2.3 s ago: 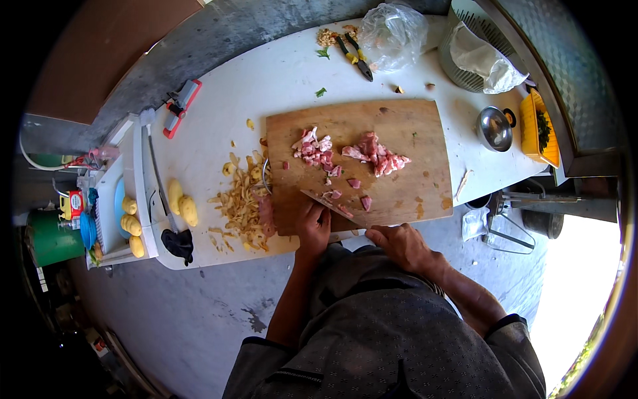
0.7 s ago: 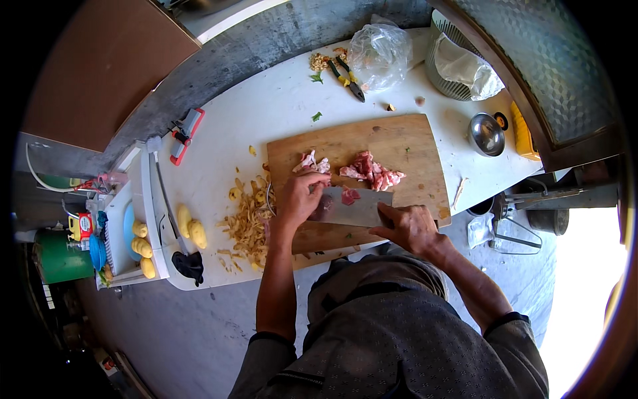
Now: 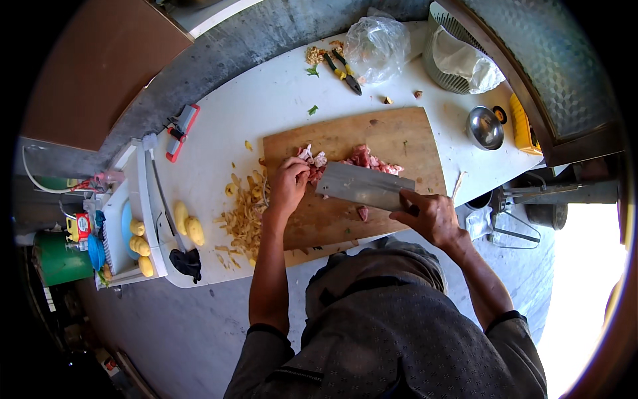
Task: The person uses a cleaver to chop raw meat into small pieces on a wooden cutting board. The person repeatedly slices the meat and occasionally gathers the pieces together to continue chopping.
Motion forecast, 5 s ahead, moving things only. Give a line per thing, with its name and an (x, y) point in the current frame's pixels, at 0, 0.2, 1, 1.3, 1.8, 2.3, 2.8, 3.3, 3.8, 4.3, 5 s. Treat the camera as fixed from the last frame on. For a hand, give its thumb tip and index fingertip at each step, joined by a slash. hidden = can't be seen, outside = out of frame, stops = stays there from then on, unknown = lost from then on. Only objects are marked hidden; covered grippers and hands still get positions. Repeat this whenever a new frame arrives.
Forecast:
steel cleaver: (365, 187) (387, 175) (406, 178) (409, 182) (411, 181) (407, 180) (352, 211) (342, 213) (336, 216) (337, 215) (331, 200)
strip of raw meat: (346, 166) (346, 166) (354, 168) (357, 171) (355, 178) (338, 197) (315, 218) (310, 218) (311, 215) (312, 208) (312, 204)
left hand: (307, 173)/(308, 169) (346, 197)/(343, 188) (346, 176)/(347, 164) (345, 177)/(347, 169) (346, 187)/(348, 178) (336, 198)/(337, 190) (319, 235)/(312, 230) (319, 213)/(309, 206) (319, 211)/(314, 200) stops
right hand: (397, 217)/(406, 202) (414, 211)/(424, 203) (427, 216)/(435, 214) (427, 221)/(434, 215) (428, 220)/(434, 211) (429, 218)/(433, 209) (387, 236)/(391, 230) (379, 233)/(381, 227) (366, 233)/(373, 231) (372, 233)/(379, 236) (364, 216)/(367, 220)

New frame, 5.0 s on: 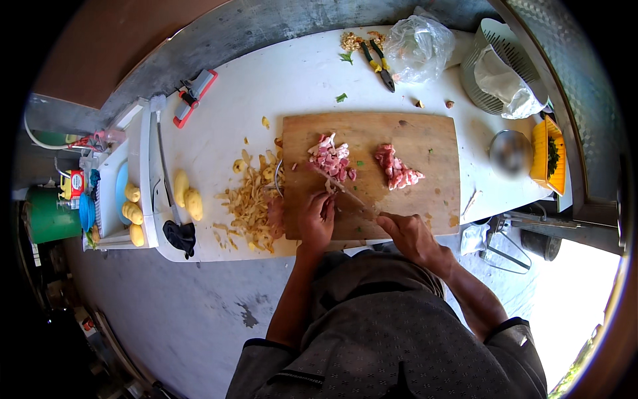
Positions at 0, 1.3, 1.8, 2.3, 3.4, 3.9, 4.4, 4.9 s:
steel cleaver: (349, 196) (337, 194) (350, 219) (339, 209) (342, 220) (332, 209) (341, 222) (327, 210)
left hand: (332, 201)/(332, 193) (330, 204)/(331, 196) (329, 210)/(331, 197) stops
right hand: (382, 219)/(381, 223) (373, 219)/(371, 224) (377, 241)/(379, 241) (369, 231)/(369, 230) (373, 244)/(374, 243) (360, 232)/(364, 231) (374, 247)/(376, 245) (356, 234)/(361, 229)

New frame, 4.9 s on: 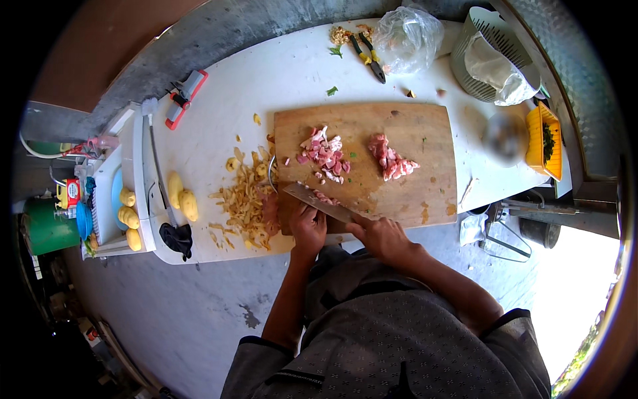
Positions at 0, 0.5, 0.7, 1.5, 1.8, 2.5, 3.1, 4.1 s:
steel cleaver: (322, 203) (336, 216) (340, 218) (331, 213) (335, 217) (328, 213) (313, 201) (315, 194)
right hand: (353, 227)/(358, 222) (370, 239)/(374, 238) (374, 243)/(376, 235) (365, 234)/(367, 230) (369, 240)/(370, 233) (362, 234)/(365, 235) (347, 225)/(348, 219) (350, 216)/(350, 214)

